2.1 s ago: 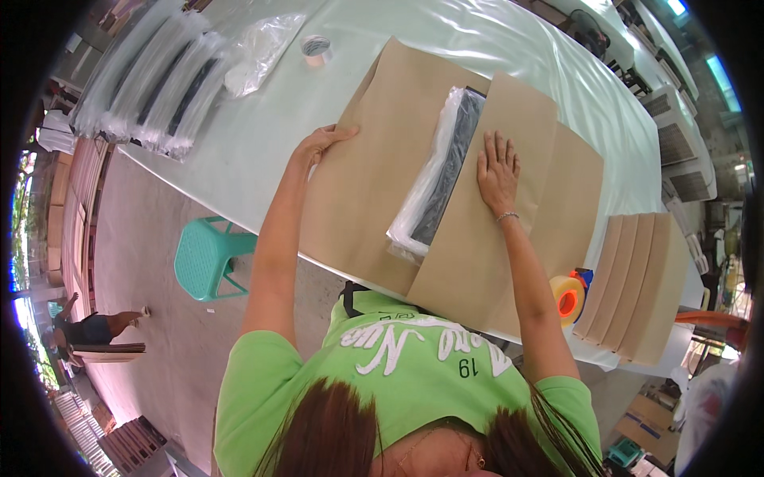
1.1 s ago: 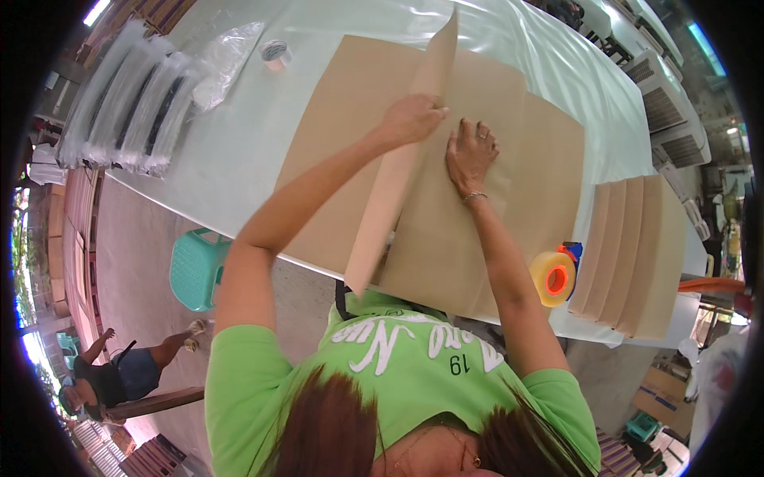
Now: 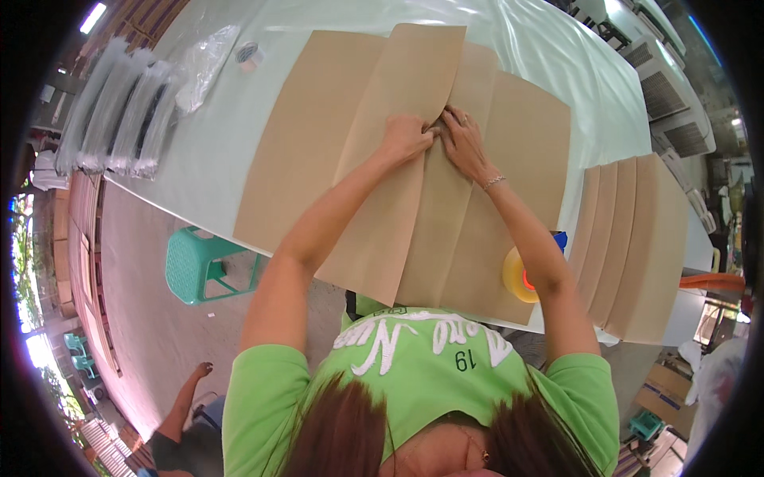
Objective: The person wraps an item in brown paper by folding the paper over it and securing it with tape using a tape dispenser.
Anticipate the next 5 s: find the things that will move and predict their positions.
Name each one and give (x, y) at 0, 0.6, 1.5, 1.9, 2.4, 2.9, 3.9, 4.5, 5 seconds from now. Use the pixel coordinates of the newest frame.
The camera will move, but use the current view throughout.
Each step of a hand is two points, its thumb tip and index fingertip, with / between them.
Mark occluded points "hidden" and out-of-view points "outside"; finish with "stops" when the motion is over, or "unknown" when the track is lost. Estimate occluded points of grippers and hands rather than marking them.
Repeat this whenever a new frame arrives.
brown wrapping paper sheet: (409, 173) (410, 147) (410, 162) (414, 163) (408, 164) (414, 160) (417, 169) (412, 164) (409, 171)
left hand: (437, 131)/(423, 137) (440, 130)/(433, 145) (432, 122)/(422, 141) (410, 112)/(415, 132) (349, 172)/(352, 163) (386, 59)/(399, 66) (388, 102)/(391, 86) (354, 190)/(353, 169) (424, 146)/(436, 120)
right hand: (444, 130)/(442, 108) (433, 140)/(431, 110) (453, 111)/(454, 111) (429, 145)/(440, 148) (436, 147)/(446, 154) (440, 151)/(450, 157) (443, 146)/(455, 154) stops

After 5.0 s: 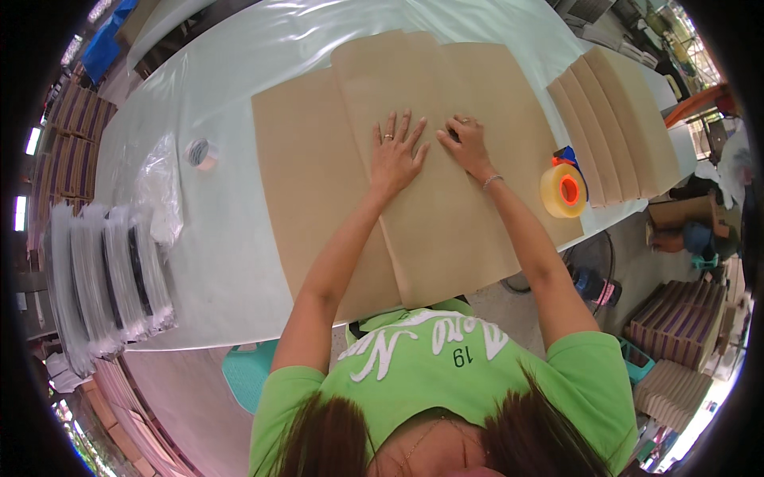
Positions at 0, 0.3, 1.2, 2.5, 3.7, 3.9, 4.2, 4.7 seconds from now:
brown wrapping paper sheet: (424, 173) (425, 172) (424, 165) (424, 165) (382, 145) (413, 152) stops
left hand: (426, 144)/(423, 116) (431, 146)/(433, 120) (430, 145)/(429, 120) (429, 151)/(429, 116) (391, 139)/(392, 110) (420, 147)/(420, 116) stops
right hand: (439, 134)/(449, 133) (439, 133)/(444, 117) (437, 146)/(442, 122) (440, 122)/(448, 103) (402, 118)/(415, 98) (443, 132)/(460, 114) (449, 136)/(468, 120) (463, 119)/(467, 119)

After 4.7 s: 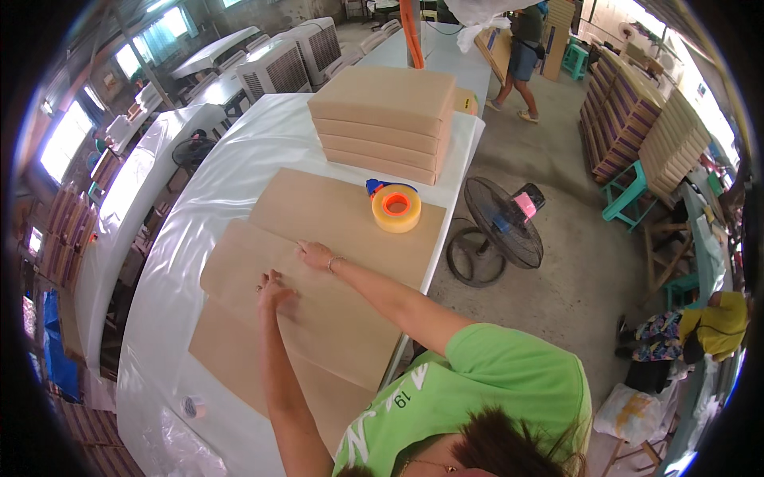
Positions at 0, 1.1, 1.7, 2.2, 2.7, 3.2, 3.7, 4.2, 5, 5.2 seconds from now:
right hand: (294, 252)/(300, 246) (343, 273)/(348, 276) (356, 275)/(360, 278) (357, 275)/(367, 281) (356, 275)/(368, 282) (355, 275)/(367, 283) (360, 274)/(370, 279) stops

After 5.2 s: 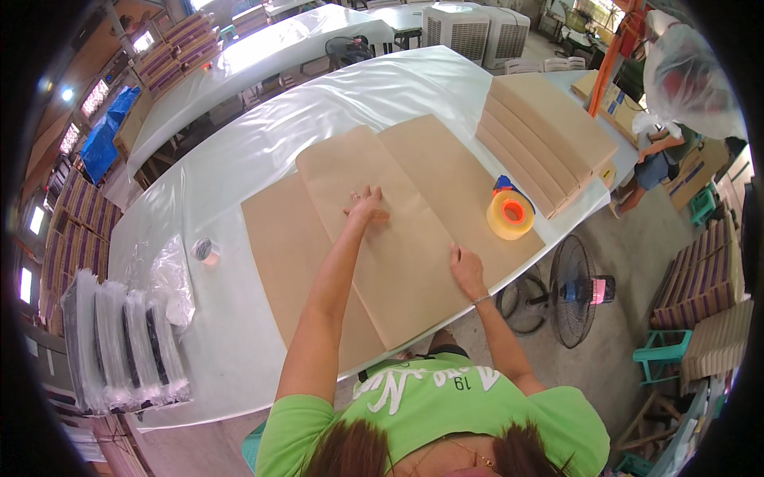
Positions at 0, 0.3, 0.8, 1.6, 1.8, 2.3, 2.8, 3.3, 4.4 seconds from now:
brown wrapping paper sheet: (384, 233) (383, 233) (384, 233) (394, 233) (381, 236) (379, 232) (378, 231) (368, 233) (383, 226)
blue and orange tape dispenser: (510, 211) (510, 211) (510, 211) (510, 211) (510, 211) (501, 215) (495, 217) (491, 214) (527, 201)
left hand: (381, 220)/(379, 192) (382, 219)/(380, 191) (383, 221)/(380, 190) (383, 217)/(381, 191) (370, 221)/(370, 197) (363, 226)/(361, 202) (356, 226)/(356, 204) (351, 225)/(352, 201) (380, 221)/(379, 194)
right hand: (452, 246)/(455, 257) (453, 245)/(456, 256) (453, 244)/(456, 256) (467, 246)/(466, 247) (506, 221)/(506, 219) (505, 215)/(506, 196) (497, 220)/(499, 194) (499, 218)/(498, 195) (528, 209)/(553, 200)

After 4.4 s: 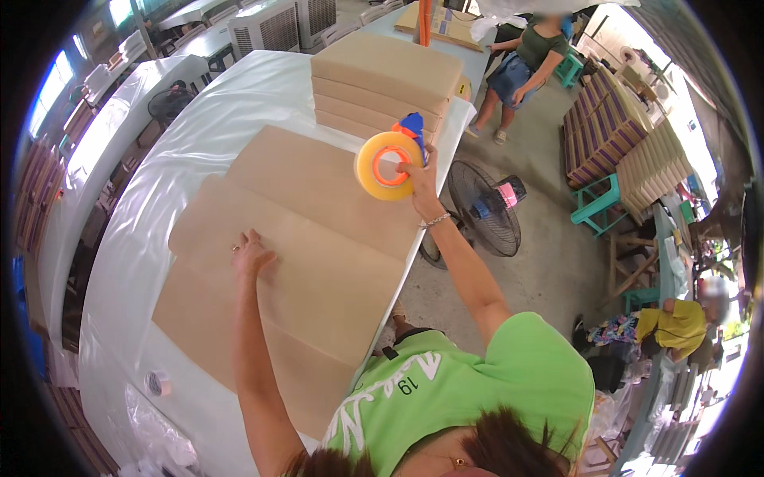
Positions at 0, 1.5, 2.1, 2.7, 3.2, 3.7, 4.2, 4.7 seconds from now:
blue and orange tape dispenser: (393, 160) (284, 228) (266, 240) stops
left hand: (271, 258)/(255, 233) (271, 256)/(257, 232) (277, 256)/(261, 233) (280, 252)/(261, 233) (241, 211)/(250, 213) (246, 186)/(257, 198) (252, 188)/(261, 198) (254, 191)/(263, 198)
right hand: (397, 167)/(418, 144) (297, 230)/(284, 200) (282, 243)/(264, 218) stops

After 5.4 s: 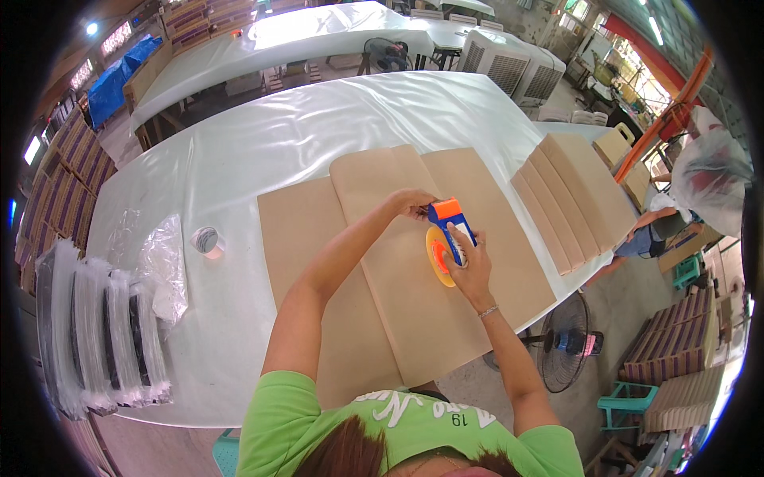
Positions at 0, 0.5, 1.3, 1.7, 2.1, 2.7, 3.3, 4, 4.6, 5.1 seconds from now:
blue and orange tape dispenser: (448, 243) (449, 243) (448, 243) (446, 241) (437, 227) (432, 213) (431, 211) (490, 340) (488, 306) (546, 333)
left hand: (444, 200)/(441, 209) (445, 202)/(443, 209) (443, 199)/(436, 212) (443, 201)/(438, 207) (429, 182)/(422, 183) (413, 177)/(410, 173) (412, 221)/(410, 180) (410, 219)/(415, 181) (423, 201)/(415, 179) (440, 239)/(427, 208)
right hand: (447, 252)/(452, 225) (449, 254)/(455, 226) (448, 253)/(454, 224) (446, 251)/(452, 221) (433, 223)/(439, 203) (420, 193)/(422, 186) (412, 190)/(417, 188) (475, 324)/(476, 311) (464, 308)/(470, 311) (550, 306)/(534, 304)

